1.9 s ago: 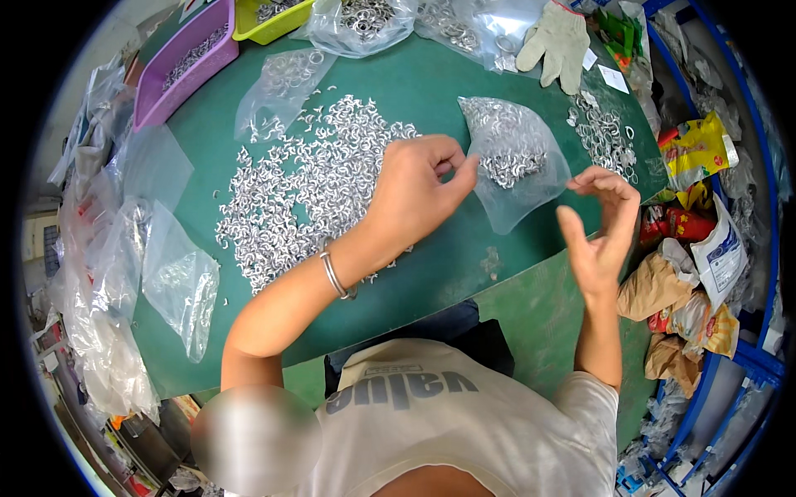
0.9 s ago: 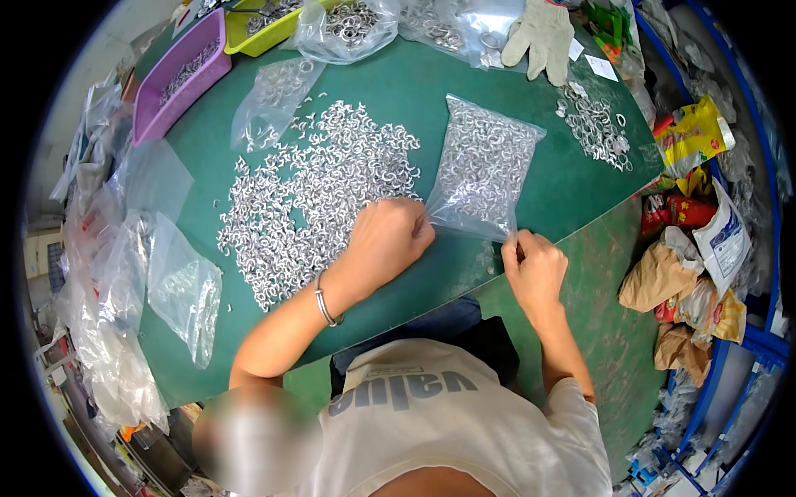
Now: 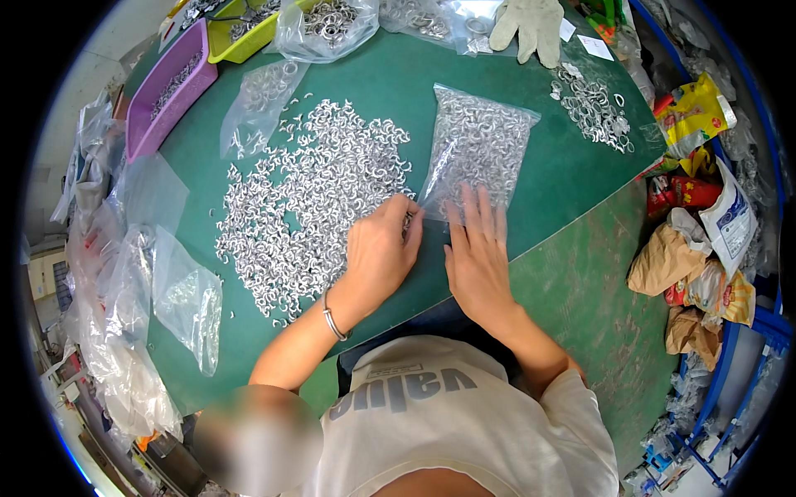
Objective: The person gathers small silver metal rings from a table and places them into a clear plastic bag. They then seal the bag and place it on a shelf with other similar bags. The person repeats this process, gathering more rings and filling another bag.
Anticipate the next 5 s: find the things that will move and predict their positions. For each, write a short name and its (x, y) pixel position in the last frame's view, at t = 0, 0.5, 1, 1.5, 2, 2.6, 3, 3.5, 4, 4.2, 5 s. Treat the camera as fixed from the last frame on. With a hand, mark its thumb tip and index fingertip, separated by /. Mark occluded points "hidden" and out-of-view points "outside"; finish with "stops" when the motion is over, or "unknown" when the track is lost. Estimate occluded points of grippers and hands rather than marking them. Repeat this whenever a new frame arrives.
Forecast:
clear bag full of small silver pieces: (479, 152) (475, 157) (475, 163) (477, 163) (481, 161) (499, 103) (466, 88) (477, 57) (486, 62) (492, 62) (474, 27)
left hand: (418, 217)/(410, 214) (417, 218)/(409, 214) (427, 204)/(413, 211) (451, 176)/(423, 196) (454, 190)/(425, 205) (452, 65)/(438, 96) (453, 19)/(438, 44) (459, 0)/(442, 32) (381, 95)/(406, 111) (378, 155)/(399, 161) (355, 214)/(374, 220)
right hand: (451, 247)/(457, 204) (455, 257)/(468, 216) (510, 221)/(518, 228) (528, 195)/(537, 214) (523, 199)/(534, 218) (559, 119)/(563, 153) (540, 71)/(546, 97) (535, 58)/(536, 86) (535, 47)/(544, 29) (503, 53)/(540, 31) (505, 25)/(495, 20)

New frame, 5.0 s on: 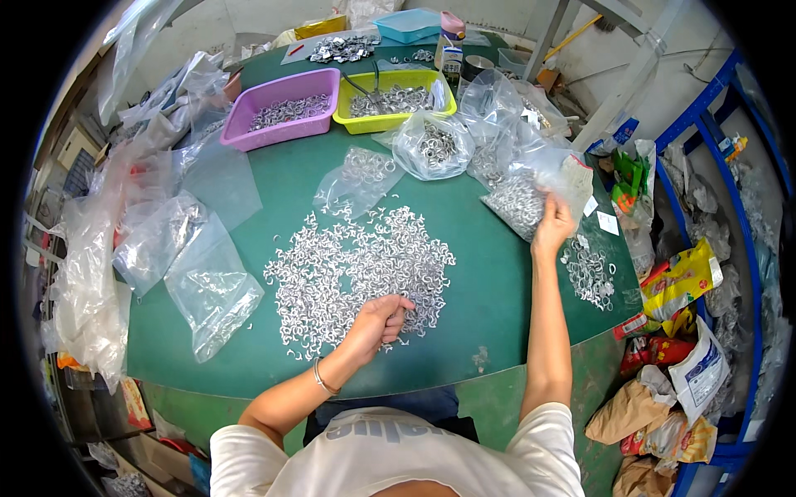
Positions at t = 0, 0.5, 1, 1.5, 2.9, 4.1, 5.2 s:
clear bag full of small silver pieces: (527, 196) (522, 196) (521, 195) (522, 193) (464, 182) (464, 182) hidden
flat clear bag with a few rings: (359, 179) (359, 179) (359, 179) (359, 179) (369, 159) (264, 270) (169, 336)
wide-open clear bag of larger rings: (434, 147) (434, 147) (434, 147) (434, 147) (434, 147) (405, 127) (260, 356)
left hand: (398, 299)/(410, 309) (402, 306)/(414, 316) (401, 313)/(413, 324) (401, 318)/(412, 329) (326, 161)/(308, 153) (209, 282)/(228, 308) (165, 354)/(163, 351)
right hand: (547, 197)/(542, 191) (516, 211)/(545, 189) (513, 212)/(534, 197) (514, 209)/(542, 200) (382, 120)/(374, 130) (440, 85)/(439, 83) (299, 218)/(315, 226)

